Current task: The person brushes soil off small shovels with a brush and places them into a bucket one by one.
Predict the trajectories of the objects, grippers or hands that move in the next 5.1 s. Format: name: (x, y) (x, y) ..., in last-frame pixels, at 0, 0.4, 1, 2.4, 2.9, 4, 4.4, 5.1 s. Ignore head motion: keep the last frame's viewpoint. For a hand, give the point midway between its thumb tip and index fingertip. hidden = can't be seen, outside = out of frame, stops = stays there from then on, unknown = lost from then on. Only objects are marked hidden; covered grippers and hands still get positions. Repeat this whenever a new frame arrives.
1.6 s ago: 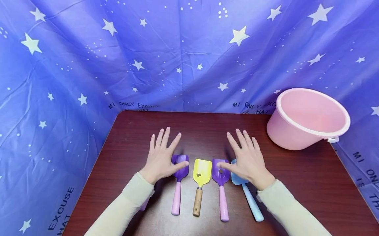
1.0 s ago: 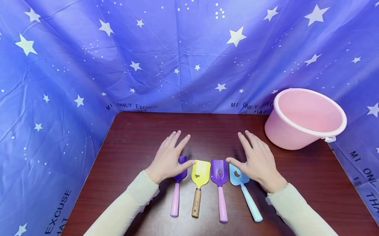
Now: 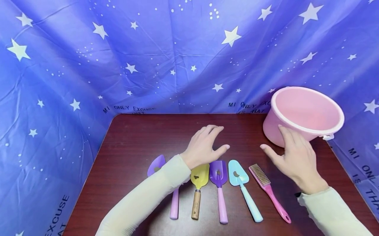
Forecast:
pink plastic bucket: (302, 117) (302, 117) (302, 117) (304, 117) (303, 117) (299, 117) (295, 117) (287, 117)
left hand: (231, 137) (246, 133) (270, 124) (296, 125) (294, 120) (282, 117) (279, 118) (272, 119)
right hand: (277, 137) (298, 130) (333, 115) (343, 124) (339, 126) (335, 125) (331, 126) (322, 125)

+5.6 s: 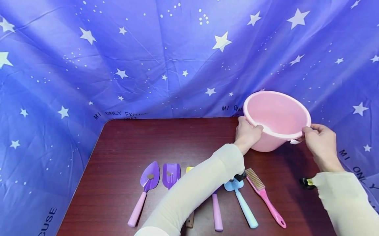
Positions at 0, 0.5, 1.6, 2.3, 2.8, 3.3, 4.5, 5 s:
pink plastic bucket: (275, 121) (271, 122) (262, 124) (255, 125) (249, 126) (244, 127) (231, 127) (228, 128)
left hand: (261, 123) (256, 125) (244, 127) (237, 128) (231, 130) (224, 130) (212, 131) (208, 131)
right hand: (311, 127) (306, 126) (298, 126) (291, 128) (284, 130) (279, 129) unknown

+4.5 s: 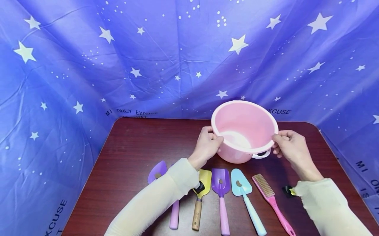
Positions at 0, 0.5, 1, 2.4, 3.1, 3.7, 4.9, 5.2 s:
pink plastic bucket: (243, 131) (239, 131) (236, 131) (222, 131) (217, 131) (214, 131) stops
left hand: (223, 134) (219, 134) (215, 134) (203, 135) (198, 135) (195, 136) stops

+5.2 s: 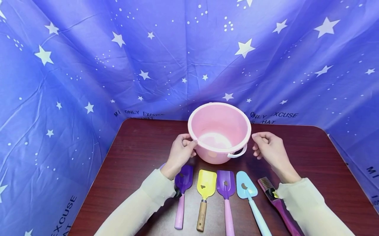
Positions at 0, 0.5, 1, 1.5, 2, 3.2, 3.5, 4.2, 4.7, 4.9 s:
left hand: (199, 139) (195, 148) (190, 161) (181, 167) (174, 173) (161, 183) (159, 188) (159, 196) (161, 200) (161, 200)
right hand: (259, 136) (262, 142) (266, 152) (268, 163) (273, 173) (284, 191) (284, 195) (282, 209) stops

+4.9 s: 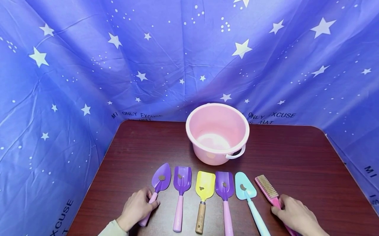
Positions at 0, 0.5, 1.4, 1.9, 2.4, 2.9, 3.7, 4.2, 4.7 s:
pink scrub brush: (276, 203) (275, 195) (267, 186) (256, 185) (242, 184) (223, 184) (203, 180) (195, 174) (184, 175)
left hand: (159, 203) (157, 203) (155, 200) (155, 199) (154, 198) stops
right hand: (282, 210) (283, 202) (275, 193) (265, 192) (252, 191) (234, 191) (212, 186) (205, 179) (192, 178)

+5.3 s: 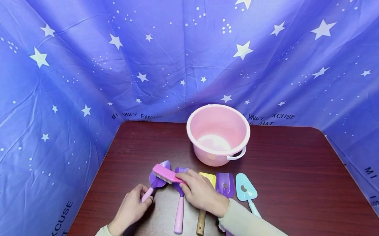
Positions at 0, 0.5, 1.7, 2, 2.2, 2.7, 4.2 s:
pink scrub brush: (174, 178) (171, 181) (178, 168) (175, 170) (169, 182) (176, 174) (180, 167)
right hand: (182, 181) (180, 185) (186, 172) (183, 175) (178, 185) (183, 178) (188, 172)

